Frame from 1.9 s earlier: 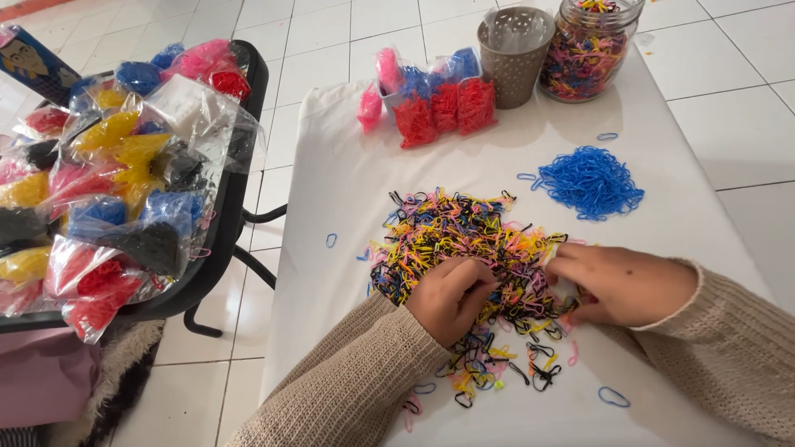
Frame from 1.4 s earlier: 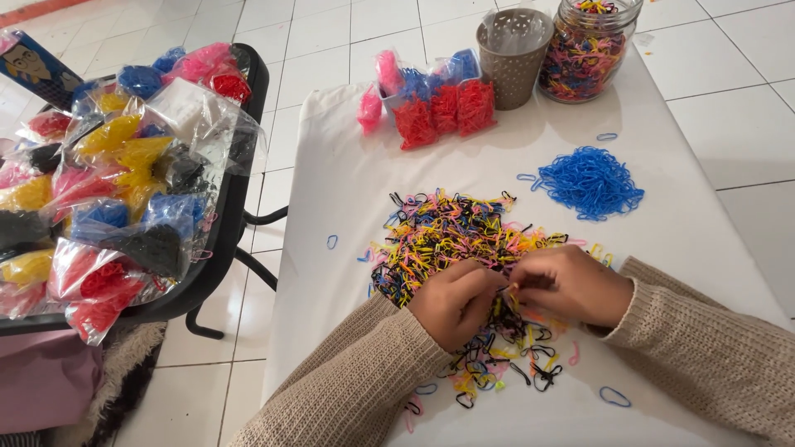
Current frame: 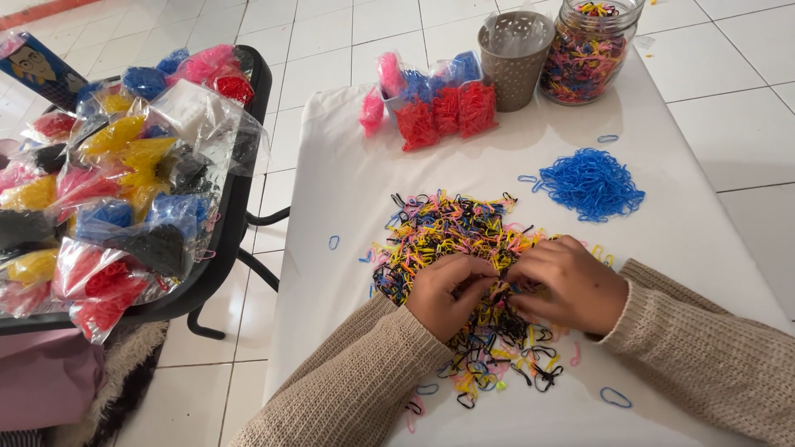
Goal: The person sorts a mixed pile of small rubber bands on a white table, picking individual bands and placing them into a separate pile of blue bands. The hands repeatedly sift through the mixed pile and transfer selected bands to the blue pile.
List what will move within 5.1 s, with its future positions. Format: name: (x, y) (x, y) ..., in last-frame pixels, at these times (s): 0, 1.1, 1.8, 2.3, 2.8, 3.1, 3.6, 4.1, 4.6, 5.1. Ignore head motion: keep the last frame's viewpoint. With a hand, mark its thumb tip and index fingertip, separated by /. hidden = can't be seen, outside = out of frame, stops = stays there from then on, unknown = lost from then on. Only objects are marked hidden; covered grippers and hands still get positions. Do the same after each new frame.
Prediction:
small blue rubber bands: hidden (508, 280) (512, 283) (509, 291) (504, 283) (515, 266) (587, 170) hidden hidden hidden
left hand: (496, 269)/(499, 269) (503, 293)/(507, 268) (506, 297)/(514, 263) (502, 297)/(510, 271) (497, 286)/(498, 263) (499, 288)/(499, 267) (511, 317)/(506, 288) (465, 283)/(458, 262) (470, 285)/(478, 262) (476, 286)/(494, 264)
right hand: (507, 298)/(511, 283) (513, 285)/(512, 276) (520, 290)/(514, 279) (518, 296)/(517, 291) (510, 282)/(495, 275) (525, 270)/(510, 262) (594, 173)/(586, 162) (506, 317)/(493, 273) (512, 290)/(503, 281) (516, 274)/(504, 270)

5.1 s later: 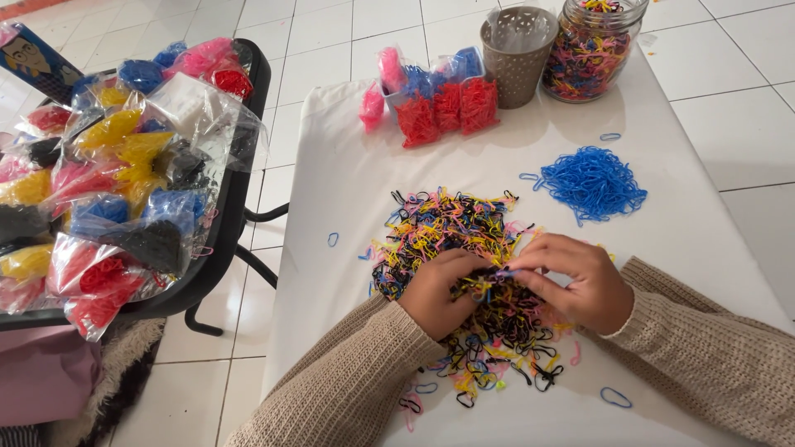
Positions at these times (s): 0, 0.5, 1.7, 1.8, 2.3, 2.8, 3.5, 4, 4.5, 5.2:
left hand: (477, 285)/(494, 262) (466, 275)/(485, 255) (473, 275)/(488, 263) (465, 270)/(484, 259) (468, 280)/(481, 281) (491, 291)/(485, 284) (498, 291)/(500, 284) (491, 281)/(493, 280) (480, 271)/(489, 262) (492, 282)/(496, 256)
right hand: (517, 273)/(505, 268) (521, 262)/(517, 260) (509, 282)/(503, 277) (507, 279)/(502, 275) (517, 272)/(515, 264) (514, 275)/(500, 281) (509, 279)/(504, 281) (523, 265)/(513, 270) (513, 311)/(508, 304) (518, 276)/(511, 271)

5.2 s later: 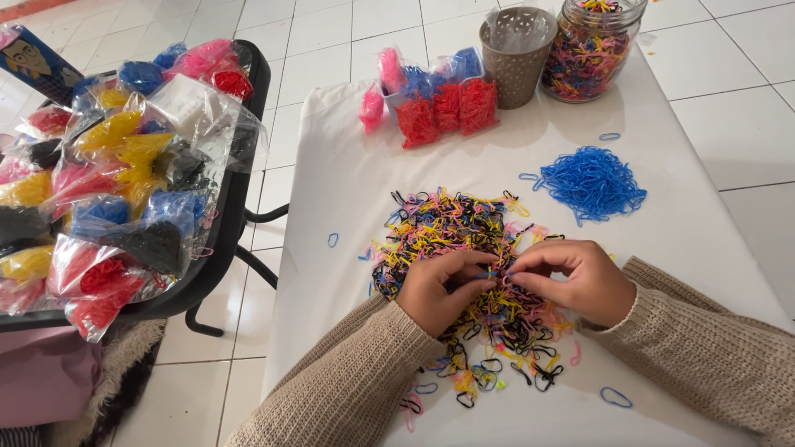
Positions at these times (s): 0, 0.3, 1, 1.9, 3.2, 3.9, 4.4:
small blue rubber bands: (508, 276) (513, 279) (503, 283) (514, 278) (509, 285) (589, 176) hidden
left hand: (492, 281)/(496, 255) (493, 282)/(498, 259) (502, 292)/(506, 266) (500, 280)/(498, 276) (499, 282)/(504, 279) (478, 284)/(489, 281) (524, 340)/(522, 291)
right hand: (518, 275)/(511, 270) (519, 279)/(511, 273) (510, 283)/(510, 281) (524, 280)/(518, 276) (516, 274)/(510, 278) (594, 175)/(595, 175) (576, 213)/(558, 205)

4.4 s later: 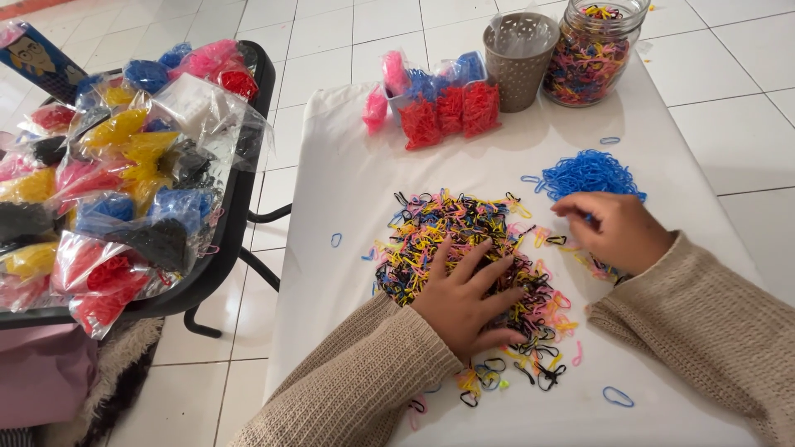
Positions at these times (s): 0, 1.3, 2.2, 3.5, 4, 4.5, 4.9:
pile of mixed-color rubber bands: (476, 276) (477, 277) (501, 286) (508, 296) (502, 299) stops
left hand: (523, 341)/(521, 293) (454, 280)/(458, 251) (481, 267)/(493, 241) (507, 284)/(507, 275) (476, 255)/(479, 244) (493, 272)/(495, 259) (503, 291)/(500, 287)
right hand: (573, 216)/(555, 209) (517, 280)/(494, 268) (520, 251)/(517, 216) (565, 265)/(538, 262) (526, 272)/(515, 257) (524, 268)/(505, 248) (527, 287)/(509, 272)

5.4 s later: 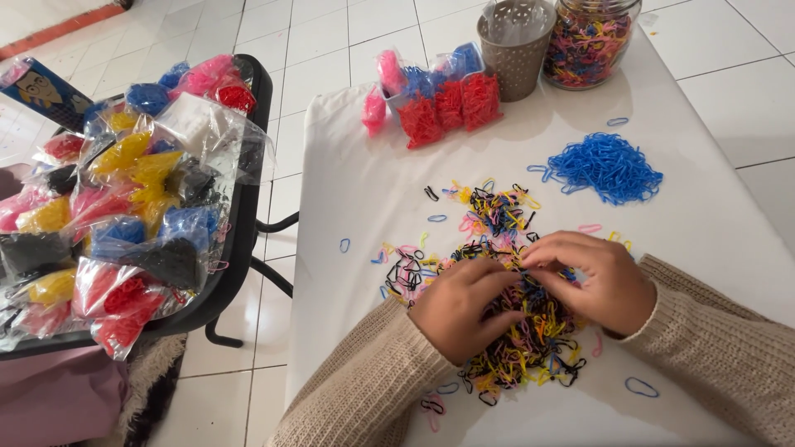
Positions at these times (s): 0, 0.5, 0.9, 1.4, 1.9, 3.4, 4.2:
small blue rubber bands: hidden hidden hidden (528, 252) (528, 256) (531, 257) (518, 273)
left hand: (518, 308)/(521, 279) (510, 294)/(512, 278) (508, 285)/(508, 271) (506, 278)/(500, 276) (505, 273)/(500, 269) (511, 277)/(521, 271) (506, 270)/(517, 272)
right hand: (534, 268)/(520, 265) (526, 283)/(517, 284) (533, 253)/(522, 249) (537, 255)/(530, 249) (533, 265)/(533, 249) (547, 253)/(539, 243) (524, 278)/(514, 261)

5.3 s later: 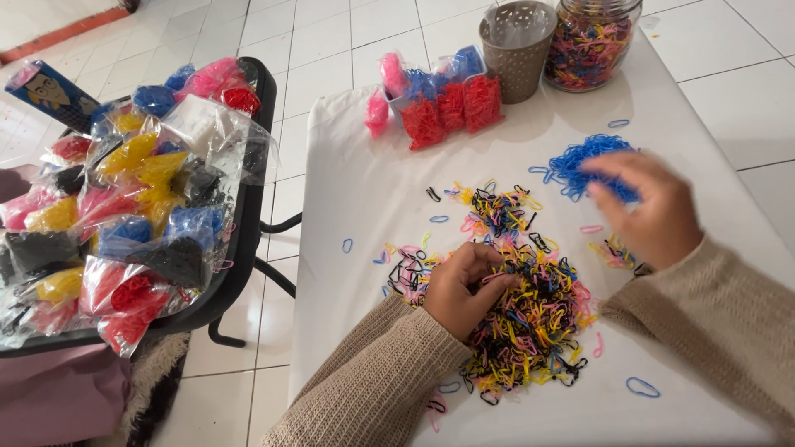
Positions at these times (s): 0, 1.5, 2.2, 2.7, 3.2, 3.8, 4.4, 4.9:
pile of mixed-color rubber bands: (517, 308) (517, 308) (517, 308) (517, 308) (517, 308) (517, 308) (510, 295) (501, 293)
small blue rubber bands: hidden (520, 277) (526, 266) (524, 271) (518, 286) (513, 284) (607, 159) hidden
left hand: (510, 277)/(499, 265) (515, 281)/(497, 264) (515, 273)/(511, 274) (507, 267)/(509, 274) (521, 282)/(521, 277) (517, 288)/(505, 267) (552, 374)/(554, 325) (486, 294)/(461, 240)
right hand: (593, 183)/(584, 167) (525, 282)/(515, 271) (529, 267)/(522, 266) (530, 272)/(523, 268) (525, 278)/(524, 274) (524, 291)/(517, 281) (617, 164)/(602, 144) (518, 285)/(501, 241)

